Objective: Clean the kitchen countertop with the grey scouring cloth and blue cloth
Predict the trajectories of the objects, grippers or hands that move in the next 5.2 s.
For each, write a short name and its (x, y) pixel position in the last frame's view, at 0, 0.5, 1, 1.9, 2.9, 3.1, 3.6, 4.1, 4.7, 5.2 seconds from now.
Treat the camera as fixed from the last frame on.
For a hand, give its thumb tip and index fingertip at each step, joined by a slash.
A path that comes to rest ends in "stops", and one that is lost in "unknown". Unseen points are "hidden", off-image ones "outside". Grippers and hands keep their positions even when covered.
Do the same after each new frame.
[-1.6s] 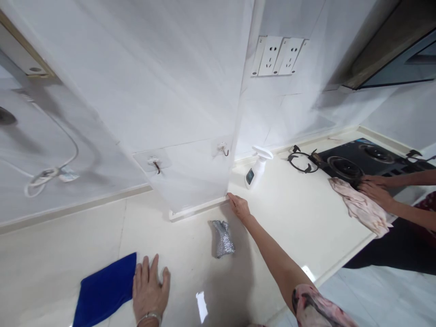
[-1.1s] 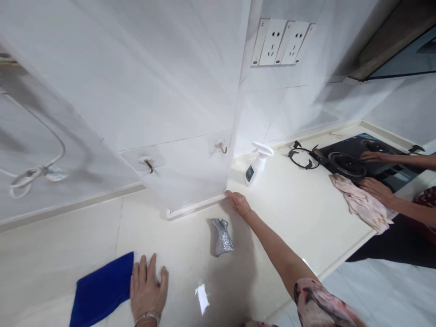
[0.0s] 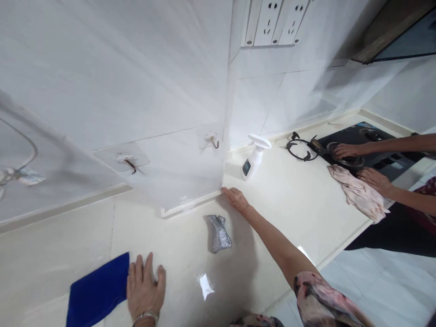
right hand: (226, 194)/(220, 191) (227, 194)/(220, 191) (226, 193)/(219, 192) (226, 191)/(221, 189) (224, 195)/(218, 193) (226, 195)/(220, 192) (226, 193)/(221, 190) (226, 193)/(221, 193) (223, 195)/(221, 197) (244, 217)/(241, 218)

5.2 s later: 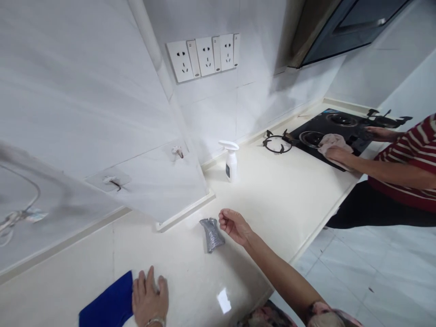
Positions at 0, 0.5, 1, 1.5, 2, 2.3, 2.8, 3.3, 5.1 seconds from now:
right hand: (222, 212)/(222, 214) (219, 205)/(222, 209) (211, 191)/(212, 190) (209, 192)/(210, 189) (207, 190)/(209, 189) (213, 192)/(213, 195) (221, 214)/(215, 206) (212, 200)/(206, 190) (215, 252)/(211, 233)

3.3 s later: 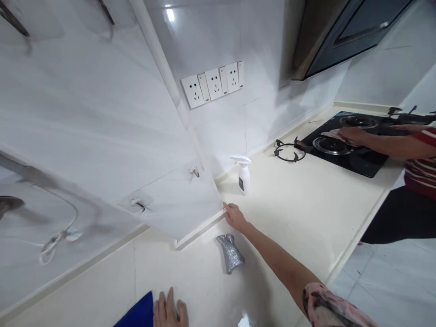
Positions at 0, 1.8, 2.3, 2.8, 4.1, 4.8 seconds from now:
grey scouring cloth: (230, 253) (229, 254) (265, 243) (222, 288) (218, 288) (219, 283)
right hand: (228, 214)/(222, 204) (235, 272)/(229, 250) (268, 259)/(267, 239) (223, 314)/(218, 281) (218, 312)/(215, 280) (219, 307)/(215, 276)

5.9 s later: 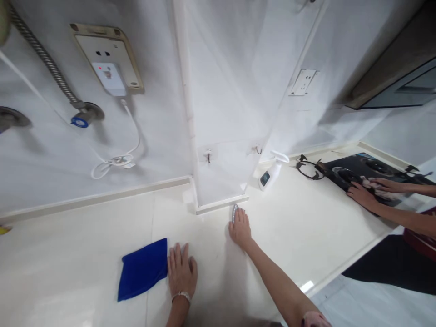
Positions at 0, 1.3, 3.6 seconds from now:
grey scouring cloth: (235, 214) (223, 254) (192, 211)
left hand: (189, 259)/(185, 246) (217, 256)/(215, 245) (188, 219)/(195, 214)
right hand: (231, 224)/(236, 211) (227, 251)/(222, 246) (246, 266)/(238, 252)

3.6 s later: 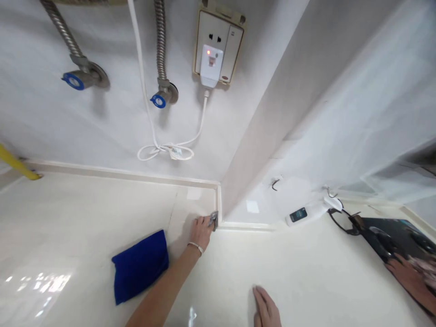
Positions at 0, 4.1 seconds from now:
left hand: (207, 227)/(215, 223) (212, 221)/(221, 216)

